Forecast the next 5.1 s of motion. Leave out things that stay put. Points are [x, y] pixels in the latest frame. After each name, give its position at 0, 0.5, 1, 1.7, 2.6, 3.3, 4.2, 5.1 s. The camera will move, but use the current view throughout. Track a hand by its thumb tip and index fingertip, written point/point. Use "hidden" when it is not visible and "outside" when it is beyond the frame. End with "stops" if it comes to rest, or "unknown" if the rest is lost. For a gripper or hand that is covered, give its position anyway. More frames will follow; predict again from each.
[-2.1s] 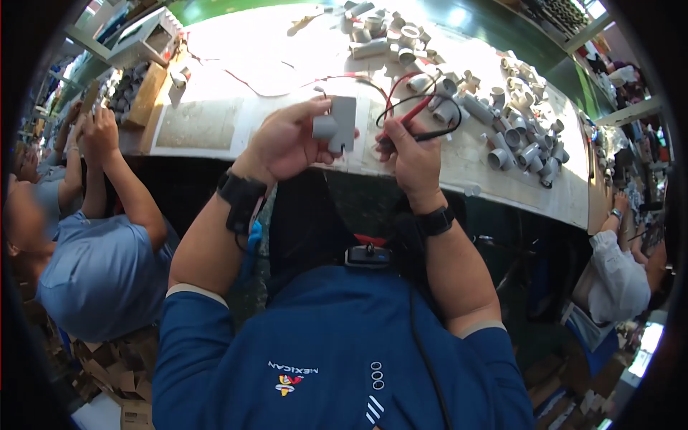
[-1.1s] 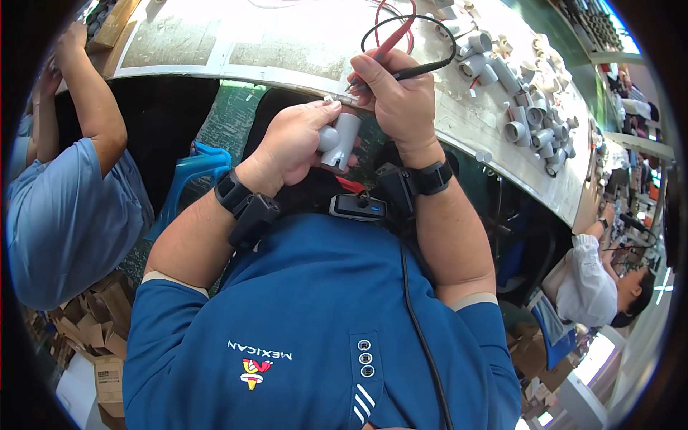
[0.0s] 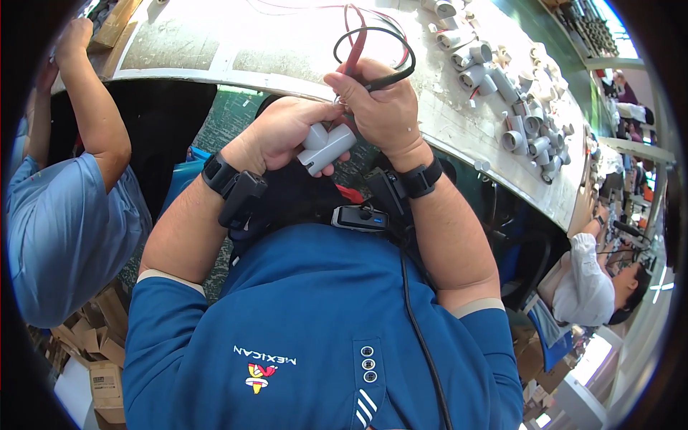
red and black test probes: [358, 77] [356, 76] [358, 67] [448, 69] [406, 62] [420, 42] [403, 56] [401, 74]
gray plastic housing with wires: [327, 148] [327, 147] [329, 137] [264, 61] outside outside outside hidden
gray plastic housing with wires: outside outside outside outside outside outside outside [317, 144]
left hand: [340, 104]/[347, 125] [340, 107]/[348, 127] [341, 96]/[348, 119] [272, 37]/[278, 46] [370, 108]/[398, 96] [403, 121]/[390, 114] outside [301, 96]/[335, 112]
right hand: [330, 80]/[335, 77] [329, 81]/[335, 79] [330, 71]/[337, 72] [428, 56]/[419, 64] [387, 56]/[385, 63] [400, 38]/[400, 49] [387, 45]/[384, 57] [379, 64]/[372, 74]

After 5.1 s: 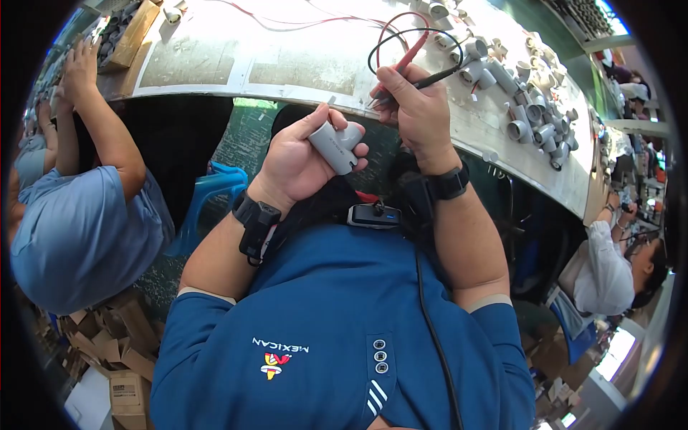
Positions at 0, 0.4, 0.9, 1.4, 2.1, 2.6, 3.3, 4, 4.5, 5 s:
red and black test probes: [404, 77] [390, 75] [366, 79] [369, 78] [367, 78] [364, 77] [445, 75] [455, 63] [438, 67] [395, 64]
gray plastic housing with wires: [334, 146] [330, 149] [336, 147] [342, 133] [336, 136] [332, 135] [200, 32] [206, 29] stops
gray plastic housing with wires: hidden hidden hidden hidden outside outside outside outside [304, 95] [336, 149]
left hand: [317, 103]/[349, 116] [333, 113]/[349, 122] [339, 112]/[356, 116] [343, 108]/[359, 113] [337, 107]/[353, 114] [335, 105]/[351, 113] outside outside [305, 41]/[320, 56] [339, 109]/[346, 117]
right hand: [384, 70]/[378, 79] [369, 69]/[364, 78] [341, 79]/[347, 84] [343, 76]/[350, 81] [342, 75]/[349, 80] [340, 74]/[347, 80] [427, 61]/[420, 67] [445, 53]/[437, 61] [427, 58]/[420, 65] [379, 58]/[376, 68]

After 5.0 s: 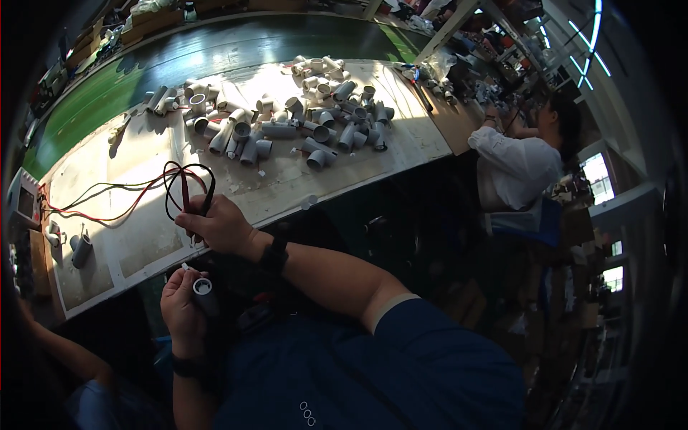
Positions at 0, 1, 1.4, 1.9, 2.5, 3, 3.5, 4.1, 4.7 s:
red and black test probes: [193, 212] [177, 243] [178, 246] [173, 243] [175, 257] [199, 259] [179, 265] [224, 242] [251, 180]
gray plastic housing with wires: [205, 296] [212, 293] [211, 291] [208, 290] [213, 294] [228, 301] [215, 307] [221, 310] hidden
left hand: [185, 270]/[193, 272] [187, 271]/[200, 273] [186, 269]/[199, 270] [183, 263]/[198, 264] [188, 276]/[202, 276] [203, 281]/[216, 280] [188, 290]/[202, 283] [200, 298]/[209, 294] [77, 217]/[71, 222]
right hand: [179, 218]/[184, 224] [166, 258]/[172, 254] [166, 260]/[172, 254] [162, 254]/[170, 251] [163, 270]/[169, 268] [184, 274]/[190, 272] [169, 281]/[177, 277] [212, 244]/[221, 249] [236, 181]/[244, 182]

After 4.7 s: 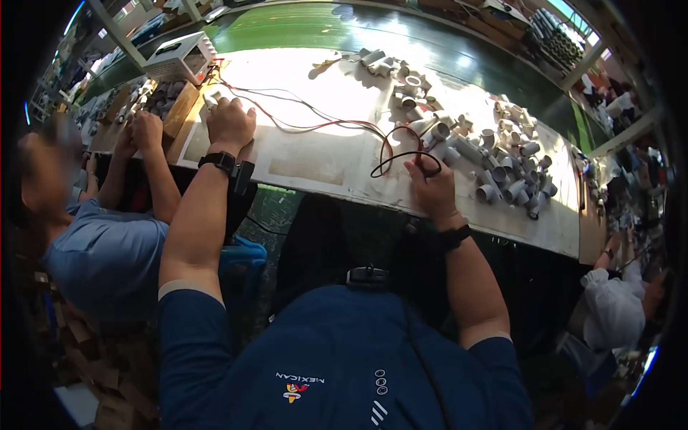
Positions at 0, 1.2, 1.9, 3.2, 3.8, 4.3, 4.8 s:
red and black test probes: [421, 168] [428, 168] [382, 175] [346, 168] [339, 173] stops
gray plastic housing with wires: [373, 58] [322, 81] [302, 179] [321, 221] [324, 223] [334, 226] [335, 222]
left hand: [251, 105]/[241, 106] [331, 68]/[331, 66] [316, 180]/[308, 159] [306, 212]/[313, 209] [311, 213]/[320, 211] [330, 200]/[337, 207] [333, 193]/[342, 203]
right hand: [411, 162]/[416, 166] [409, 162]/[414, 163] [365, 172]/[363, 181] [328, 167]/[330, 171] [322, 175]/[327, 176] [321, 178]/[328, 177] [324, 173]/[329, 173]

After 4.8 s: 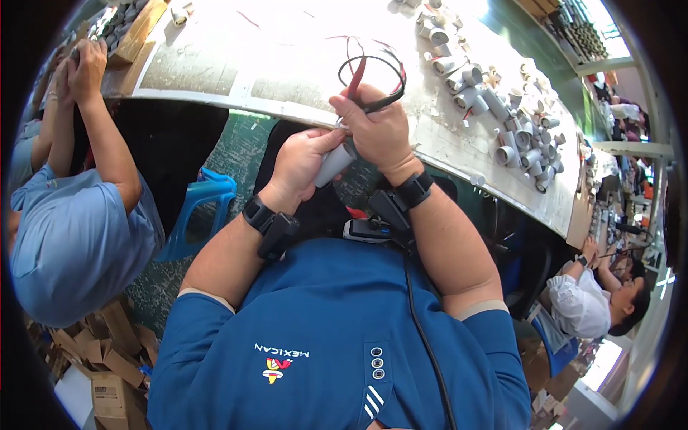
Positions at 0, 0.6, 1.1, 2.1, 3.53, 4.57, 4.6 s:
red and black test probes: [357, 100] [361, 83] [335, 111] [355, 110] [340, 100] [407, 84] [417, 82]
gray plastic housing with wires: [335, 163] [337, 155] [316, 175] [331, 175] [318, 166] [356, 151] [353, 158]
left hand: [340, 128]/[348, 141] [346, 115]/[353, 127] [322, 136]/[333, 144] [339, 137]/[351, 146] [330, 128]/[337, 138] [376, 119]/[375, 133] [367, 122]/[371, 138]
right hand: [334, 101]/[340, 102] [343, 92]/[355, 97] [315, 114]/[324, 117] [328, 117]/[335, 120] [318, 108]/[326, 108] [381, 84]/[389, 88] [388, 84]/[394, 89]

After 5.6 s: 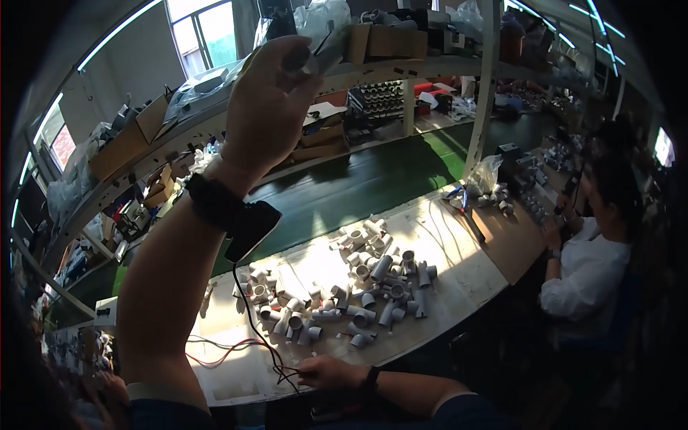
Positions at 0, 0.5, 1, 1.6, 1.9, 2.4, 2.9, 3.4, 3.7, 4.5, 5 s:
red and black test probes: [301, 372] [327, 358] [325, 349] [324, 375] [318, 380] [319, 376] [317, 371] [304, 384] [294, 390] [268, 398] [269, 397]
gray plastic housing with wires: hidden hidden hidden [280, 336] [280, 336] [278, 338] [276, 340] [266, 410] [277, 422] [283, 423] [284, 423]
left hand: [315, 82]/[306, 48] [397, 10]/[383, 13] unknown
right hand: [298, 381]/[305, 375] [320, 368]/[326, 365] [321, 363]/[324, 359] [314, 383]/[317, 379] [312, 383]/[315, 381] [311, 380]/[315, 378] [311, 377]/[317, 374] [294, 387]/[294, 386] [285, 391]/[285, 390] [261, 405]/[262, 400] [262, 403]/[261, 396]

